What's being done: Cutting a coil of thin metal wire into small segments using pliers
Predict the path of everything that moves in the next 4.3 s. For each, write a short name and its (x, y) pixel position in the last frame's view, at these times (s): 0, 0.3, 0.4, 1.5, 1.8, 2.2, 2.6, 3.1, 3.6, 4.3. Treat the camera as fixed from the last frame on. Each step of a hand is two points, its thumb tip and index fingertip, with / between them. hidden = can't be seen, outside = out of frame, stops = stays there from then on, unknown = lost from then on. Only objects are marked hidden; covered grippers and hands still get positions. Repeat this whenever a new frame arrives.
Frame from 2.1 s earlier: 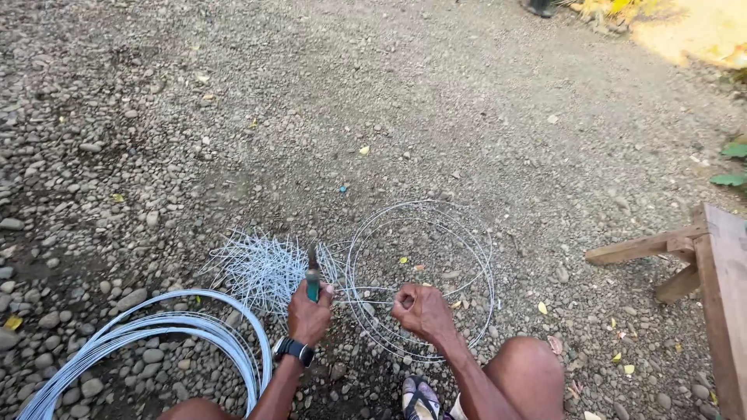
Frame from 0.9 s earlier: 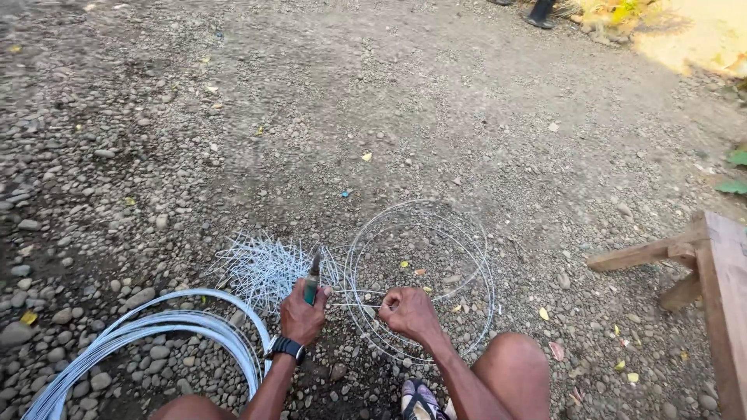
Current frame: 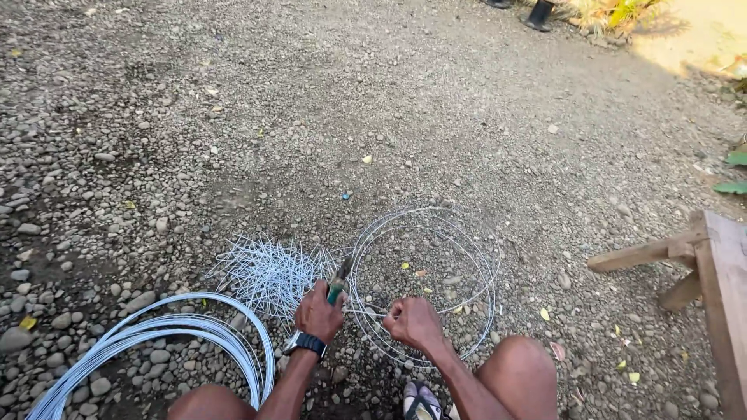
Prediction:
green-handled cutting pliers: (338, 281) (321, 279) (318, 279) (361, 303) (360, 305) (342, 308) (310, 301) (295, 282) (311, 312) (316, 305)
small loose coil of thin wire: (423, 286) (424, 288) (423, 288) (413, 282) (413, 281) (412, 284) (414, 282) (417, 285) (422, 296) (400, 287)
left hand: (342, 288)/(329, 292) (332, 284)/(325, 285) (332, 283)/(325, 285) (366, 322)/(359, 315) (363, 325)/(356, 321) (351, 327)/(342, 325) (312, 321)/(302, 313) (294, 307)/(292, 304) (328, 317)/(327, 320) (332, 296)/(336, 301)
right hand: (394, 321)/(395, 325) (396, 317)/(397, 318) (395, 315)/(396, 317) (385, 282)/(388, 274) (381, 289)/(384, 280) (374, 304)/(381, 300) (379, 318)/(377, 320) (391, 306)/(386, 308) (385, 305)/(384, 289) (349, 316)/(350, 292)

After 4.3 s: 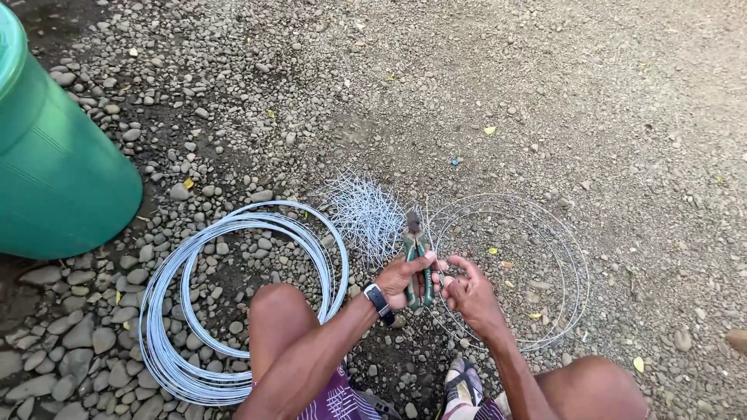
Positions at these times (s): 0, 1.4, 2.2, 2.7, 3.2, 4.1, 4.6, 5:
green-handled cutting pliers: (416, 257) (446, 295) (427, 282) (385, 241) (423, 282) (411, 294) stops
left hand: (433, 255)/(435, 260) (441, 319)/(435, 312) (433, 305)/(422, 302) (378, 265)/(378, 261) (420, 306)/(405, 304) (388, 313)/(389, 311) (385, 315)/(393, 308) (392, 313)/(395, 310)
right hand: (445, 278)/(451, 258) (490, 288)/(490, 285) (477, 303)/(480, 316) unknown

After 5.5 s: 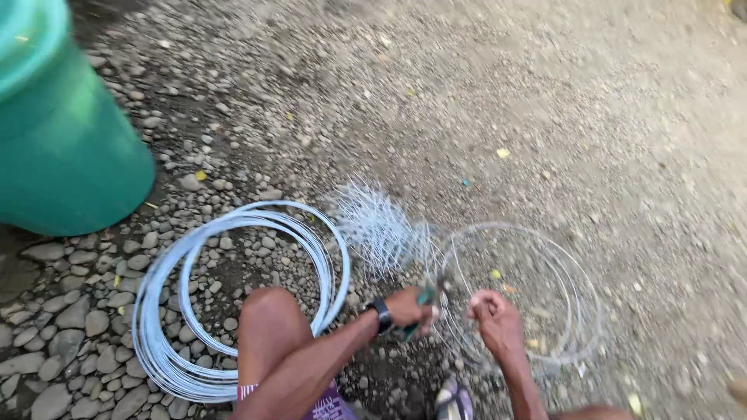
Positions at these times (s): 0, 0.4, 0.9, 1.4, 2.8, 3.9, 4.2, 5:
green-handled cutting pliers: (427, 301) (442, 290) (429, 279) (460, 327) (452, 317) (406, 288) (413, 285) (436, 290)
small loose coil of thin wire: (519, 297) (530, 300) (530, 300) (538, 298) (535, 302) (525, 314) (522, 309) (526, 307)
left hand: (437, 312)/(434, 298) (464, 296)/(462, 297) (445, 275)/(445, 280) (474, 347)/(461, 349) (448, 339)/(436, 334) (392, 299)/(388, 294) (400, 310)/(396, 295) (453, 293)/(452, 293)
right hand: (475, 304)/(472, 299) (473, 310)/(484, 301) (483, 344)/(485, 356) (504, 339)/(538, 317) (488, 312)/(485, 311) (480, 352)/(482, 367) (496, 353)/(493, 371) (468, 327)/(462, 339)

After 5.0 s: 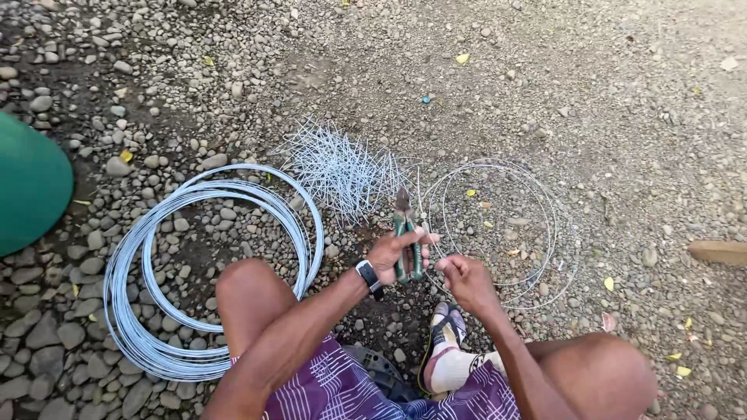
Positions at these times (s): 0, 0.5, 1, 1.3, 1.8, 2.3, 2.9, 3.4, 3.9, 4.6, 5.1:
green-handled cutting pliers: (405, 232) (409, 232) (415, 243) (407, 224) (433, 257) (424, 249) (366, 229) (362, 224) (368, 247) stops
small loose coil of thin wire: (498, 233) (518, 221) (501, 218) (509, 225) (496, 236) (507, 225) (504, 239) (510, 241) (491, 243) hidden hidden
left hand: (422, 233)/(422, 232) (423, 230)/(422, 235) (421, 259)/(417, 266) (415, 249)/(412, 244) (427, 282)/(422, 273) (426, 274)/(417, 267) (365, 247)/(364, 241) (357, 234)/(352, 243) (368, 262)/(358, 251) (362, 262)/(356, 251) (361, 261)/(353, 254)
right hand: (443, 263)/(438, 275) (479, 283)/(490, 289) (483, 259)/(503, 247) (501, 254)/(501, 254) (466, 253)/(464, 250) (451, 244)/(448, 243) (432, 262)/(430, 278) (443, 275)/(441, 279) (533, 253)/(533, 254) unknown

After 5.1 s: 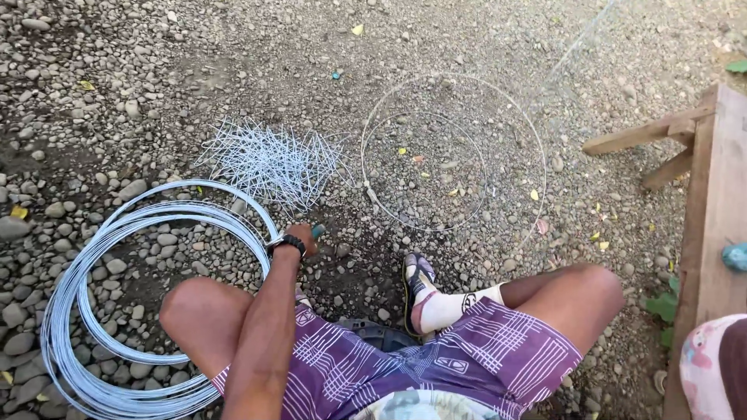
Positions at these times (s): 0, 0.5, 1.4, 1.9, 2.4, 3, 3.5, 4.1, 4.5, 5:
green-handled cutting pliers: (316, 232) (324, 231) (328, 230) (329, 231) (331, 228) (340, 232) (389, 185) (446, 87) (442, 83) (481, 146)
small loose coil of thin wire: hidden (429, 163) hidden hidden hidden (423, 150) (435, 120) (478, 130) (472, 149) (455, 144)
left hand: (315, 247)/(304, 243) (319, 247)/(309, 243) (323, 248)/(314, 243) (324, 249)/(314, 243) (330, 241)/(318, 239) (343, 250)/(336, 249) (409, 180)/(401, 186) (461, 84)/(459, 92) (464, 90)/(459, 96) (464, 158)/(469, 144)

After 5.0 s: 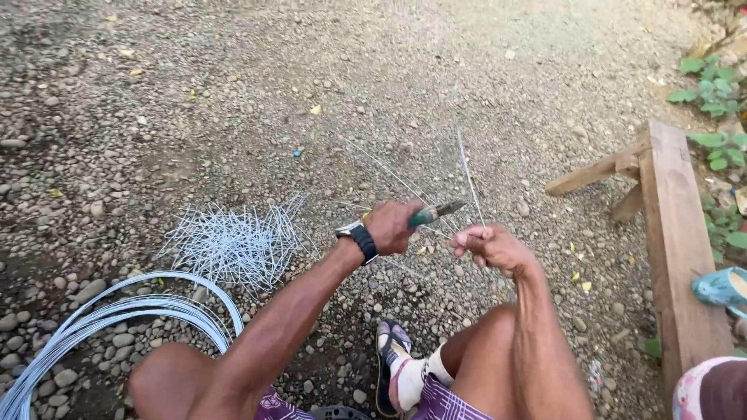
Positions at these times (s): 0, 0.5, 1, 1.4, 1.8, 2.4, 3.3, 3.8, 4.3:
green-handled cutting pliers: (430, 215) (336, 151) (320, 133) (428, 154) (429, 174) (406, 183) (378, 179) (387, 179) (389, 198)
small loose coil of thin wire: (403, 216) (398, 234) (416, 208) (449, 232) (439, 232) (417, 235) (388, 234) (397, 235) (404, 239)
left hand: (414, 228)/(417, 213) (339, 169)/(334, 155) (334, 147)/(326, 141) (432, 157)/(433, 150) (423, 174)/(429, 167) (394, 192)/(399, 172) (374, 183)/(363, 184) (376, 181)/(372, 183) (379, 197)/(377, 204)
right hand: (460, 237)/(456, 245) (491, 245)/(487, 252) (564, 196)/(553, 201) outside (621, 107)/(617, 88) (463, 251)/(469, 214) (478, 242)/(475, 231) (498, 244)/(490, 241) (498, 250)/(496, 248)

